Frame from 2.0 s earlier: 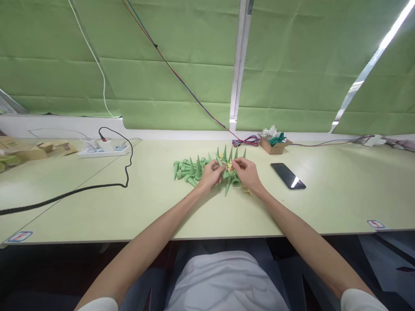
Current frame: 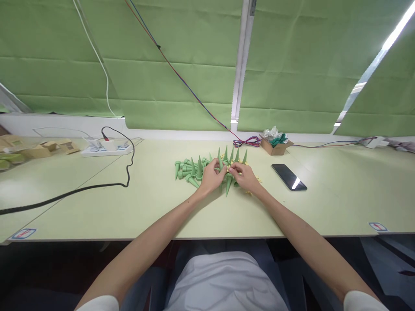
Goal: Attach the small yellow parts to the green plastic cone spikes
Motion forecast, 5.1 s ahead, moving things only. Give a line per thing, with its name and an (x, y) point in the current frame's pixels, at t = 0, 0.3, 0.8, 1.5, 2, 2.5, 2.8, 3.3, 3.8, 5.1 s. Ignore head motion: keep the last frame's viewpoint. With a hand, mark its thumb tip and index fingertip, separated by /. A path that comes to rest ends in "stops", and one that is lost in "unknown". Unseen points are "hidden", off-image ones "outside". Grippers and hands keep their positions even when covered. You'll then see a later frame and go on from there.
green plastic cone spike: (220, 162) (221, 162) (220, 163) (221, 163) (223, 168) (227, 169) (227, 169) (228, 161) (232, 160) (230, 163)
left hand: (227, 166)/(225, 168) (228, 168)/(225, 169) (226, 165)/(222, 168) (227, 163)/(220, 170) (221, 158)/(226, 164) (221, 158)/(222, 166) (227, 160)/(223, 170) (229, 165)/(228, 164) (225, 161)/(227, 169) (230, 166)/(231, 168)
right hand: (229, 169)/(231, 174) (229, 167)/(235, 177) (227, 167)/(228, 171) (228, 169)/(231, 177) (229, 167)/(234, 177) (233, 163)/(233, 167) (233, 163)/(233, 168) (237, 160)/(241, 173) (239, 158)/(240, 169) (235, 161)/(240, 173)

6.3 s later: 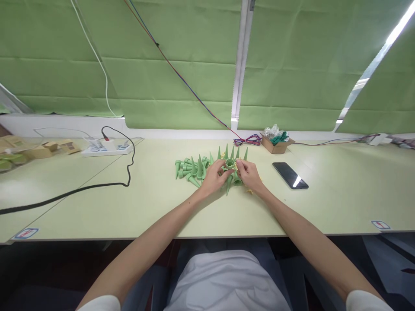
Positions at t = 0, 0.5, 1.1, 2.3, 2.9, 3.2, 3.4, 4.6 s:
left hand: (233, 169)/(229, 169) (227, 162)/(225, 167) (231, 163)/(225, 171) (229, 159)/(228, 174) (236, 171)/(230, 172) (234, 171)/(232, 163) (233, 169)/(231, 161) (230, 161)/(227, 169)

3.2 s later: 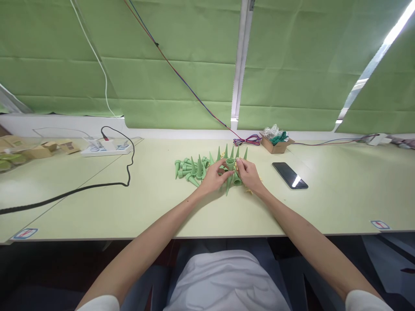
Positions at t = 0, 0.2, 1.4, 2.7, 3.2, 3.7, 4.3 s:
left hand: (234, 171)/(232, 163) (233, 169)/(231, 161) (230, 161)/(227, 169) (222, 156)/(223, 169) (231, 161)/(231, 175) (235, 170)/(230, 164) (231, 165)/(228, 161)

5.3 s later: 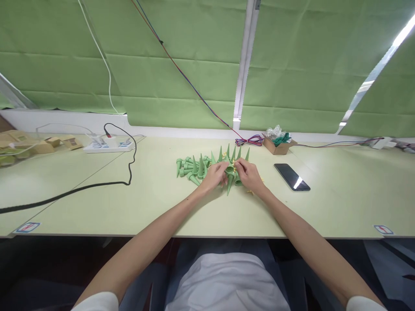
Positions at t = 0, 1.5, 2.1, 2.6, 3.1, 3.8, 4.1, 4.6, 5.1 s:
left hand: (230, 162)/(231, 170) (230, 159)/(229, 172) (235, 165)/(230, 176) (236, 168)/(231, 174) (233, 163)/(230, 166) stops

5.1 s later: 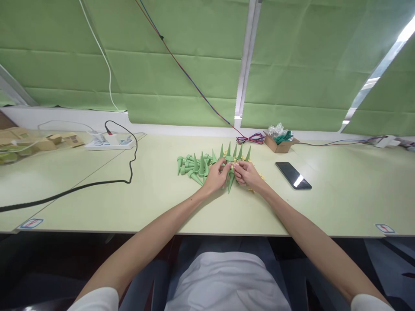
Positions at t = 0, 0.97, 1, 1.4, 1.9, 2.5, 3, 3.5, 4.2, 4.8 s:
left hand: (234, 163)/(229, 169) (235, 163)/(231, 168) (235, 163)/(231, 168) (234, 162)/(232, 170) (232, 161)/(233, 171) (234, 162)/(236, 173) stops

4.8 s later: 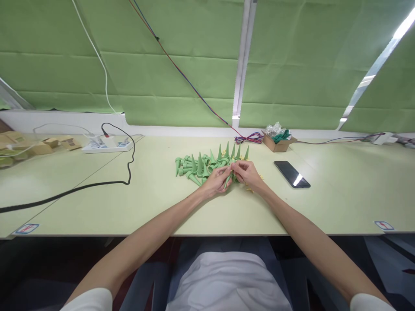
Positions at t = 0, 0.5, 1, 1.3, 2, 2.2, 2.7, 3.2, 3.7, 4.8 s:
green plastic cone spike: (228, 177) (228, 178) (229, 176) (228, 168) (227, 161) (225, 162) (235, 176) (231, 175) (229, 180) hidden
small yellow tie: (231, 167) (231, 166) (232, 165) (234, 165) (234, 163) (231, 166) (239, 183) (235, 181) (234, 181) hidden
small yellow tie: hidden hidden hidden hidden hidden hidden hidden (246, 181) (246, 180) (240, 167)
left hand: (233, 166)/(236, 173) (233, 166)/(236, 174) (235, 163)/(235, 174) (231, 162)/(230, 168) (232, 166)/(223, 172) (230, 166)/(221, 172) (240, 186)/(231, 188) (235, 183)/(229, 184) (234, 164)/(231, 172) (238, 173)/(240, 172)
right hand: (231, 164)/(238, 174) (231, 164)/(237, 174) (233, 160)/(238, 172) (236, 157)/(239, 171) (239, 154)/(239, 170) (241, 154)/(242, 167) (246, 168)/(250, 175) (247, 183)/(249, 184) (248, 183)/(248, 186) (243, 164)/(243, 166)

